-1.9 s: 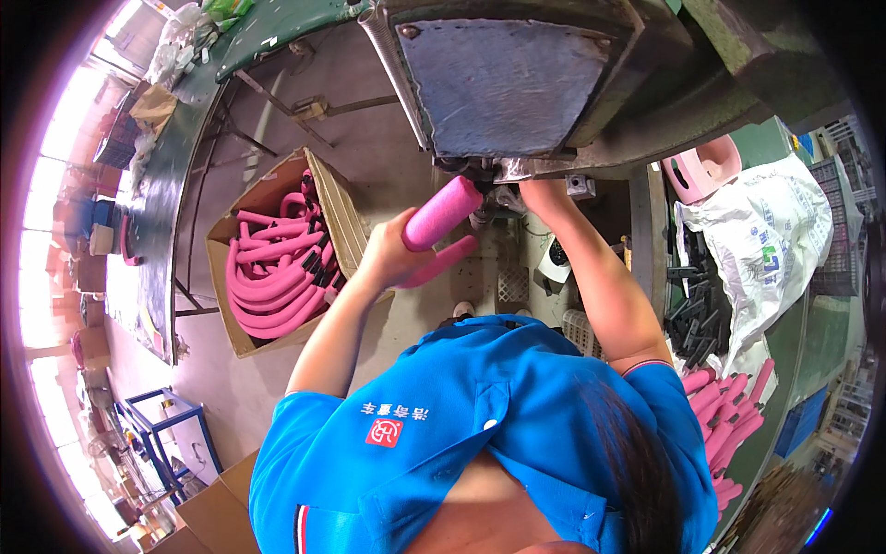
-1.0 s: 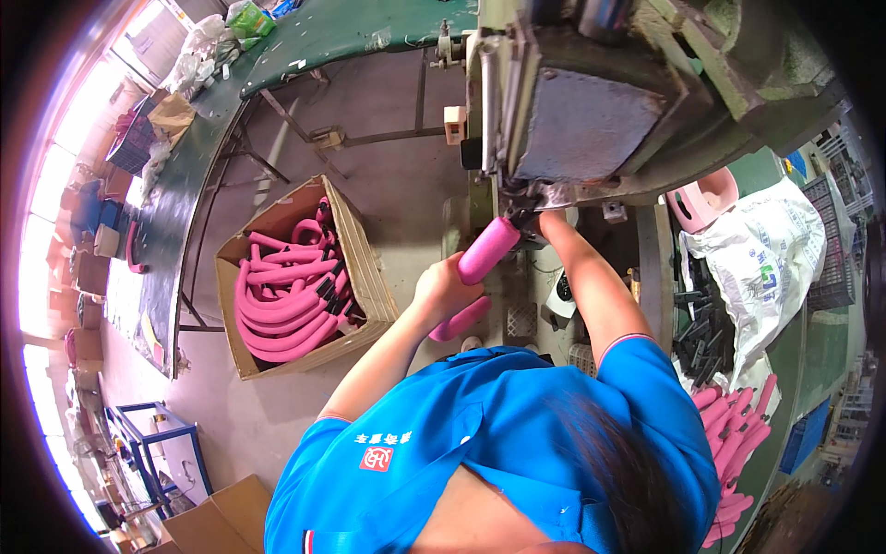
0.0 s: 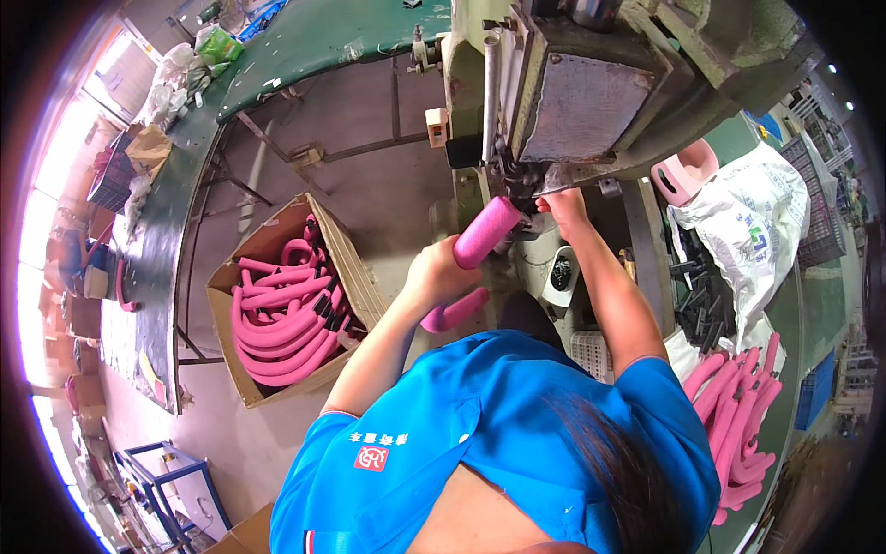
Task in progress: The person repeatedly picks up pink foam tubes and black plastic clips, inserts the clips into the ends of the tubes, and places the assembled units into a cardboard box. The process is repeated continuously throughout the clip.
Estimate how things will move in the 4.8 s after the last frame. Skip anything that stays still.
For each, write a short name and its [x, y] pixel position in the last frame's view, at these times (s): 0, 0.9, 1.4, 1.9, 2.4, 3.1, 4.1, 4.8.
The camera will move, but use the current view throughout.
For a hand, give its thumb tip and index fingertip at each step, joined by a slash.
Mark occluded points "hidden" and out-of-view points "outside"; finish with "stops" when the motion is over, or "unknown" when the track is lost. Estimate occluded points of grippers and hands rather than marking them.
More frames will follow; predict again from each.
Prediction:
pink foam tube: [475, 245] [483, 341] [497, 329] [578, 335] [649, 309] [643, 316] [597, 313] [594, 338]
left hand: [478, 272]/[470, 252] [474, 353]/[475, 329] [525, 354]/[529, 341] [437, 293]/[434, 279] [684, 293]/[688, 228] [649, 348]/[644, 289] [604, 336]/[609, 281] [601, 368]/[609, 305]
right hand: [544, 187]/[543, 187] [595, 257]/[552, 282] [629, 310]/[573, 337] [631, 312]/[617, 299] [579, 368]/[581, 357] [651, 346]/[661, 293] [668, 266]/[667, 263] [658, 273]/[672, 284]

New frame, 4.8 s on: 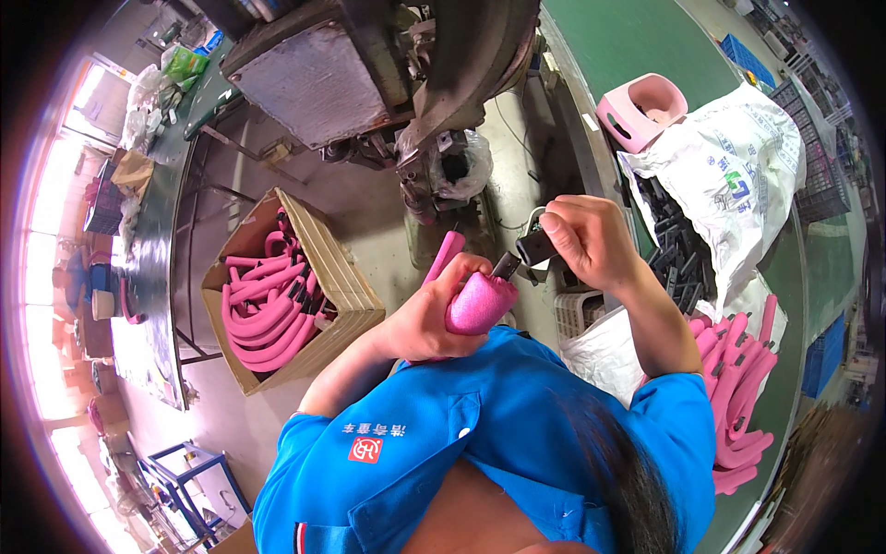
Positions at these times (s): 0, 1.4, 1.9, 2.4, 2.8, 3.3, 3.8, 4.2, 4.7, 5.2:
pink foam tube: [473, 307] [451, 310] [403, 251] [396, 255] [394, 266] [385, 262] [350, 289] [222, 315] hidden hidden
black plastic clip: [537, 247] [477, 264] [411, 175] [412, 178] [418, 178] [415, 183] [397, 239] [239, 270] hidden hidden
left hand: [487, 340]/[491, 270] [474, 339]/[480, 299] [428, 231]/[422, 201] [423, 228]/[420, 201] [426, 230]/[426, 202] [418, 234]/[421, 204] [368, 307]/[386, 255] [252, 322]/[235, 289] [348, 284]/[352, 255] [501, 300]/[526, 268]
right hand: [538, 227]/[571, 237] [467, 217]/[481, 232] [422, 138]/[424, 119] [442, 132]/[447, 120] [429, 149]/[438, 136] [444, 142]/[456, 130] [432, 167]/[429, 167] [423, 167]/[421, 175] [637, 302]/[659, 297] [665, 385]/[686, 389]

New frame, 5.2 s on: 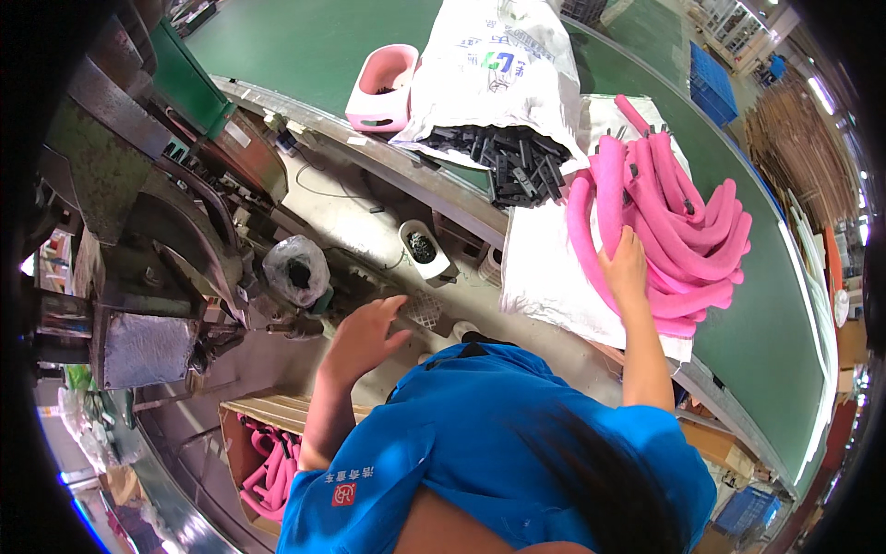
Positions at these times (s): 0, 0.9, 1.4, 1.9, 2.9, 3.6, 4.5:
pink foam tube: [613, 229] [361, 359] [364, 398] [326, 385] [309, 366] [302, 360] [314, 422]
black plastic clip: hidden [470, 194] [381, 312] [310, 323] [285, 317] [281, 311] [302, 354]
left hand: [408, 336]/[401, 297] [372, 388]/[345, 365] [377, 418]/[354, 407] [342, 403]/[324, 399] [328, 384]/[313, 383] [322, 384]/[303, 381] [334, 441]/[316, 434]
right hand: [597, 250]/[617, 234] [475, 206]/[469, 188] [390, 328]/[358, 320] [282, 292]/[305, 305] [268, 265]/[265, 254] [291, 267]/[291, 253] [271, 311]/[273, 308]

